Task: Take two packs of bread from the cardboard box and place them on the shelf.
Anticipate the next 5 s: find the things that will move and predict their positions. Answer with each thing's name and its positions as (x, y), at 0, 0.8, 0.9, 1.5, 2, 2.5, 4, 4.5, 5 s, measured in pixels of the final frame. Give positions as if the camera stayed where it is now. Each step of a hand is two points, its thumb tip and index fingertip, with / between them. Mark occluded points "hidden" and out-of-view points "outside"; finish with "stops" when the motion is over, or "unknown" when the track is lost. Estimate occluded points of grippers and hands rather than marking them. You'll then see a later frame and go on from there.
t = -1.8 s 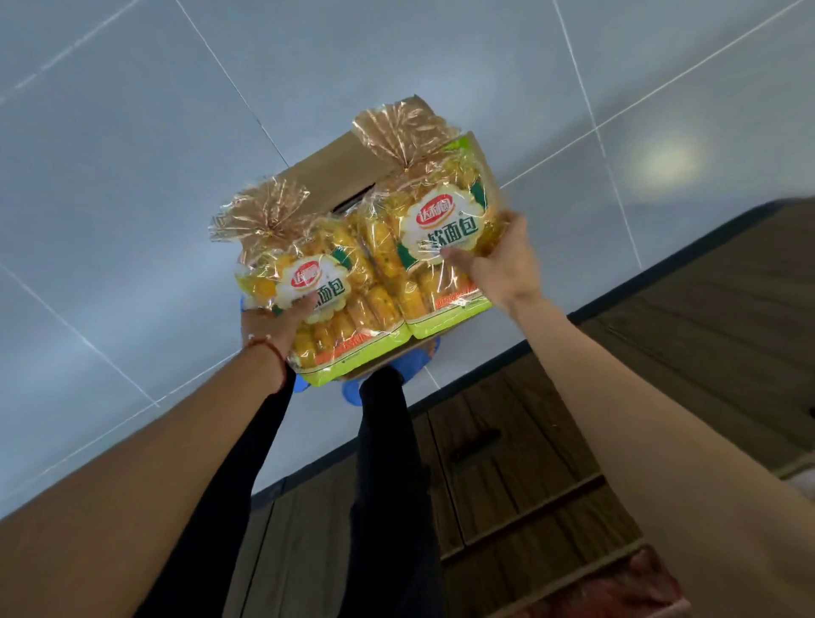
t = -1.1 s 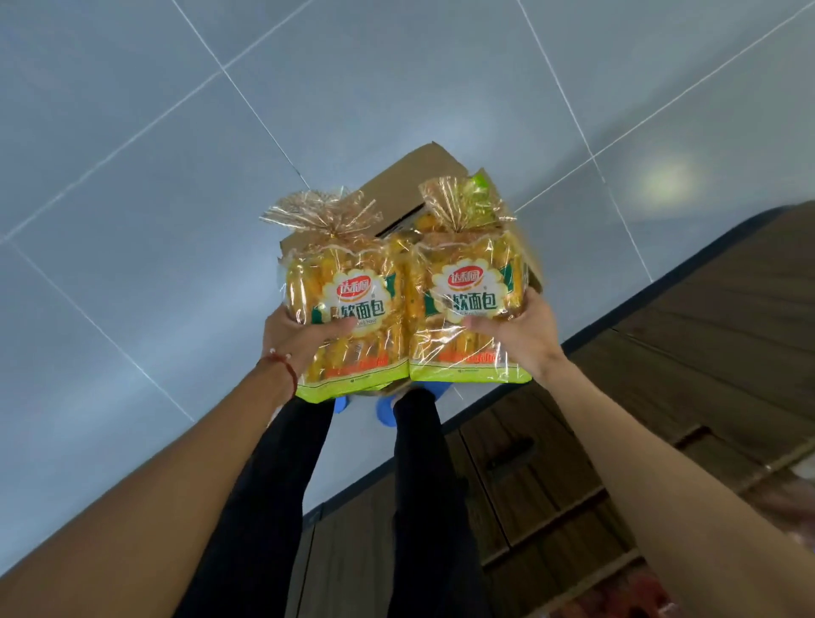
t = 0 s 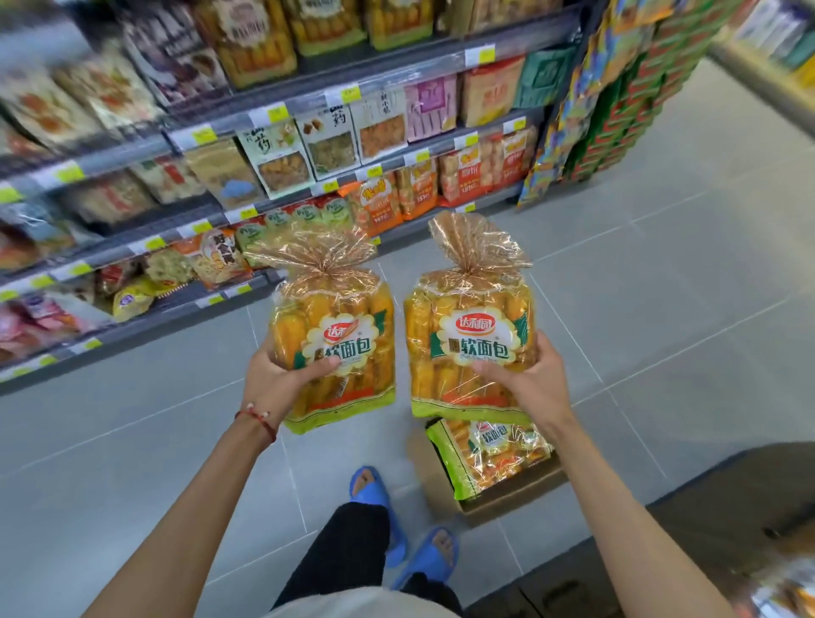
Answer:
gold-tied bag of soft bread: (334, 342) (234, 74) (243, 63) (331, 67) (339, 41) (332, 5) (327, 21) stops
gold-tied bag of soft bread: (472, 334) (368, 72) (372, 60) (411, 61) (416, 35) outside stops
left hand: (339, 361)/(314, 336) (242, 88)/(217, 77) (251, 78)/(227, 70) (336, 76)/(320, 80) (341, 46)/(323, 45) (332, 6)/(321, 17) (330, 45)/(301, 39) (349, 44)/(330, 39) (372, 49)/(371, 44)
right hand: (470, 368)/(500, 332) (366, 103)/(399, 78) (369, 92)/(401, 69) (411, 76)/(428, 66) (417, 54)/(433, 41) (410, 10)/outside (410, 13)/(427, 4) (420, 37)/(429, 31) (397, 49)/(400, 45)

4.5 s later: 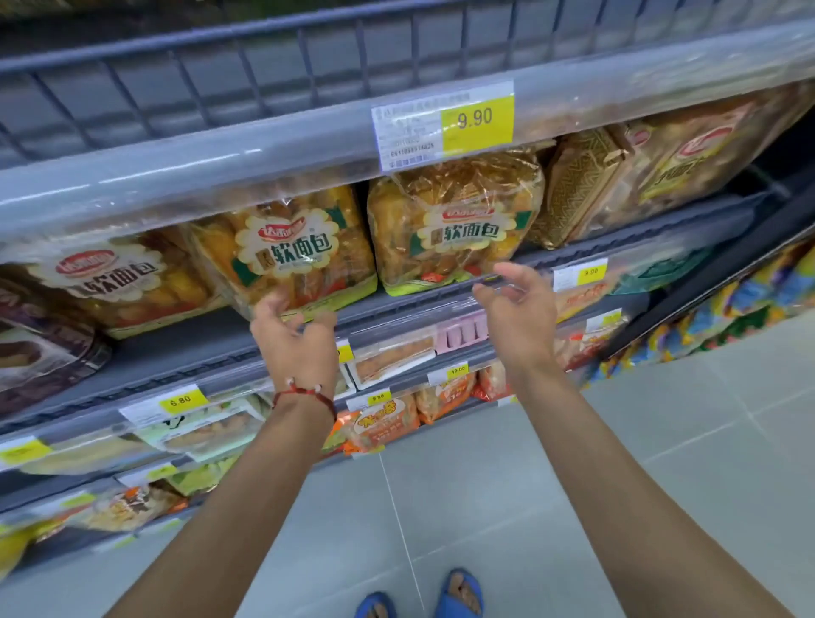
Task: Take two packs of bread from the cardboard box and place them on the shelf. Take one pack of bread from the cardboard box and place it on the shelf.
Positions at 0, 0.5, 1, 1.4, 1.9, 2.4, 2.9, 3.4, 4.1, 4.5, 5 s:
left hand: (327, 311)/(288, 293) (365, 400)/(366, 374) outside outside unknown
right hand: (477, 285)/(495, 269) (430, 395)/(437, 377) outside unknown

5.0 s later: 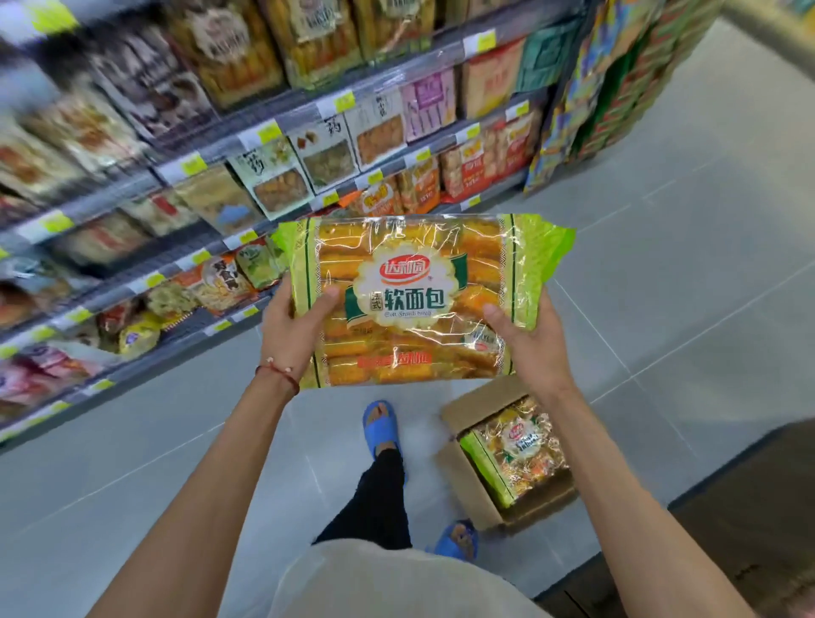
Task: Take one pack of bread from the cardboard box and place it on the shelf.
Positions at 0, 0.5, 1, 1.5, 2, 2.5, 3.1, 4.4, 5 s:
flat green-edged bread pack: (414, 298) (330, 89) outside outside outside outside outside hidden hidden
left hand: (340, 282)/(319, 267) (244, 68)/(221, 47) outside outside outside outside outside (367, 226)/(383, 221) (412, 443)/(430, 444)
right hand: (485, 297)/(517, 267) (398, 84)/(424, 60) outside outside outside outside outside (403, 276)/(408, 265) (472, 519)/(478, 500)

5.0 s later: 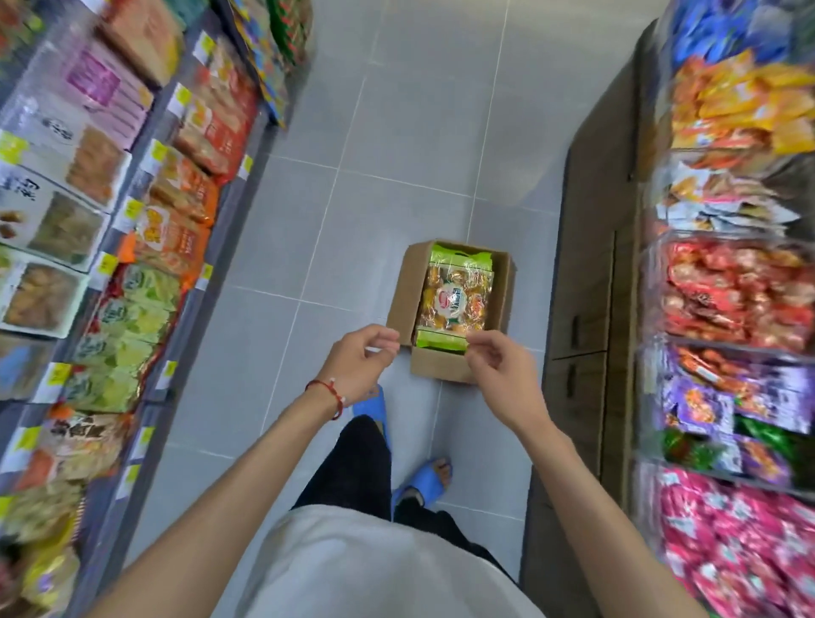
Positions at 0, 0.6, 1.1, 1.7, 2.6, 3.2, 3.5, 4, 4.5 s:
flat green-edged bread pack: (455, 298) (455, 298) (455, 298) (455, 298) (449, 299) (460, 301) (459, 303) (464, 309) (351, 305)
left hand: (390, 352)/(402, 339) (424, 283)/(430, 281) (451, 277)/(453, 271) (448, 317)/(445, 319) (448, 318)/(433, 336) (442, 312)/(432, 322) (433, 308)/(415, 326) (432, 327)/(404, 339) (296, 345)/(256, 361)
right hand: (473, 352)/(465, 339) (482, 280)/(474, 272) (504, 249)/(493, 249) (469, 258)/(463, 251) (454, 274)/(451, 260) (480, 281)/(478, 270) (485, 282)/(483, 266) (494, 274)/(484, 251) (394, 247)/(382, 212)

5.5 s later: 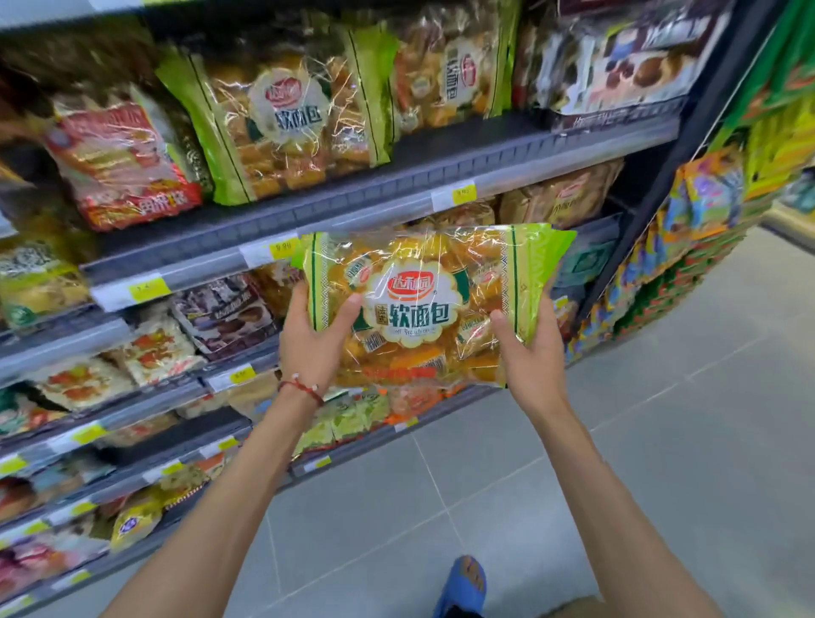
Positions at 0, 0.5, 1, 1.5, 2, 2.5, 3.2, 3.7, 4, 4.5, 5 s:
flat green-edged bread pack: (423, 306) (472, 139) (469, 77) (465, 89) (458, 91) (455, 92) (455, 92) (455, 92) hidden hidden hidden
left hand: (357, 293)/(301, 271) (433, 115)/(391, 116) (440, 42)/(382, 66) (433, 86)/(400, 84) (433, 70)/(393, 93) (441, 108)/(403, 93) (507, 172)/(518, 159) (553, 328)/(572, 324) (583, 487)/(607, 496) outside outside
right hand: (494, 308)/(543, 279) (542, 130)/(563, 102) (537, 50)/(546, 40) (510, 95)/(528, 60) (503, 93)/(524, 57) (529, 84)/(536, 80) (541, 185)/(536, 181) (591, 349)/(589, 334) (610, 546)/(615, 525) outside outside

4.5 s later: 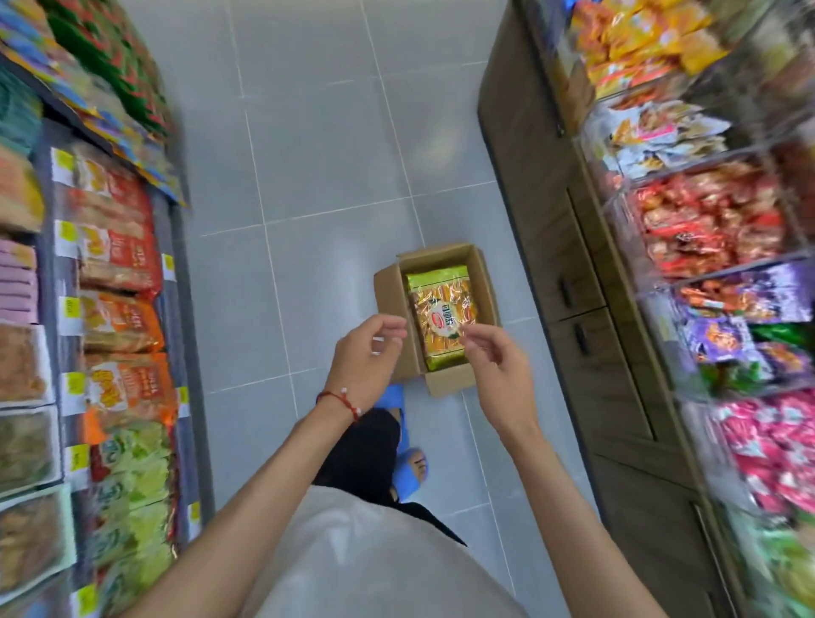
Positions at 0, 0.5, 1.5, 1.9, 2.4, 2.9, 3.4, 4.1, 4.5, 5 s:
flat green-edged bread pack: (443, 316) (443, 316) (443, 316) (443, 316) (440, 316) (440, 318) (449, 316) (476, 350) (488, 394) (368, 557)
left hand: (394, 339)/(407, 326) (453, 249)/(457, 245) (465, 328)/(466, 319) (453, 329)/(452, 325) (434, 334)/(440, 358) (432, 336)/(438, 363) (435, 333)/(429, 351) (449, 384)/(432, 391) (461, 455)/(427, 472) outside
right hand: (468, 344)/(460, 329) (526, 260)/(518, 252) (483, 258)/(476, 260) (465, 277)/(458, 279) (432, 281)/(426, 271) (432, 285)/(429, 275) (448, 275)/(447, 275) (486, 301)/(472, 294) (498, 324)/(473, 317) (380, 437)/(345, 423)

